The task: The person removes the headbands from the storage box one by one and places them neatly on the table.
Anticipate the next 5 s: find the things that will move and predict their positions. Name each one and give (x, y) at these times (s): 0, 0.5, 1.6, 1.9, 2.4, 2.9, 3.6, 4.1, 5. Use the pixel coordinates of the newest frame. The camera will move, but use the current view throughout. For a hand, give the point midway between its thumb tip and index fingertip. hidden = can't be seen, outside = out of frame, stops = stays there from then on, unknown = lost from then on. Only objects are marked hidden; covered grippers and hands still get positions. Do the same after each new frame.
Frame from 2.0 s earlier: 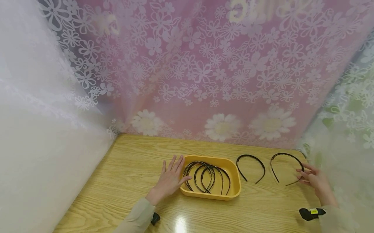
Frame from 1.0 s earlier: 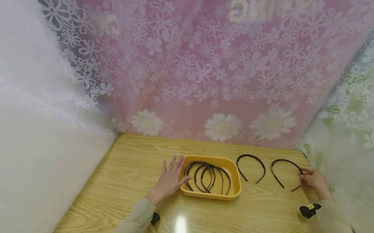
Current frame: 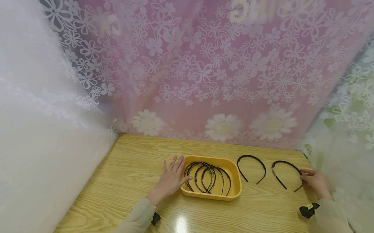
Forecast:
right hand: (304, 172) (306, 168) (278, 158) (271, 155) (256, 152) (240, 153) (222, 160) (216, 167) (213, 169)

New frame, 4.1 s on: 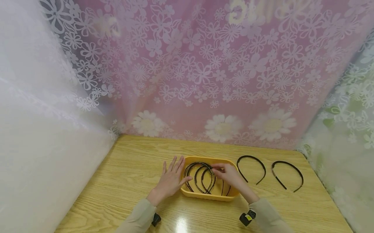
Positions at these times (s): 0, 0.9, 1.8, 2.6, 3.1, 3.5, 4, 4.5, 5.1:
black toothed headband: (199, 177) (198, 177) (195, 176) (195, 173) (204, 164) (209, 161) (215, 160) (224, 160) (238, 160)
right hand: (216, 168) (213, 170) (209, 168) (211, 166) (220, 159) (225, 156) (233, 155) (242, 155) (256, 156)

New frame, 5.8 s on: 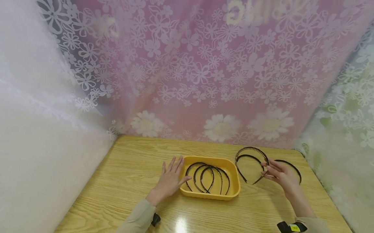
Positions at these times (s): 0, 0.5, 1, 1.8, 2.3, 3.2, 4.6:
black toothed headband: (252, 164) (261, 170) (263, 178) (257, 194) (257, 199) stops
right hand: (271, 161) (280, 169) (281, 178) (275, 192) (276, 196) (277, 199) (276, 195)

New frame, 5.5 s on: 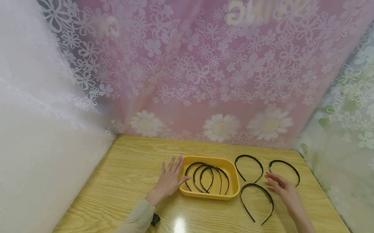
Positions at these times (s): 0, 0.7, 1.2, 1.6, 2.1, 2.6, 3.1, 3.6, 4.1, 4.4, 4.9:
black toothed headband: (199, 177) (199, 177) (199, 177) (199, 177) (199, 177) (197, 177) (195, 177) (194, 176) (196, 173) (202, 168) (208, 164)
right hand: (270, 174) (251, 166) (237, 164) (226, 166) (218, 170) (215, 172) (212, 175) (210, 172) (213, 168) (218, 163) (225, 159)

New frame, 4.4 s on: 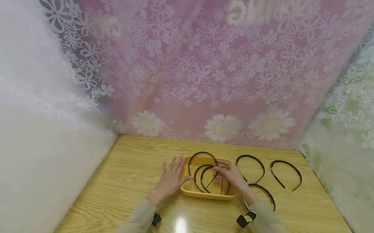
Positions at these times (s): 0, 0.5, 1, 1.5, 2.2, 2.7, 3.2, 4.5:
black toothed headband: (203, 168) (209, 164) (215, 162) (225, 161) (238, 163) (249, 166) (261, 169) (289, 185)
right hand: (219, 163) (226, 159) (233, 158) (243, 157) (257, 159) (268, 163) (280, 168) (305, 184)

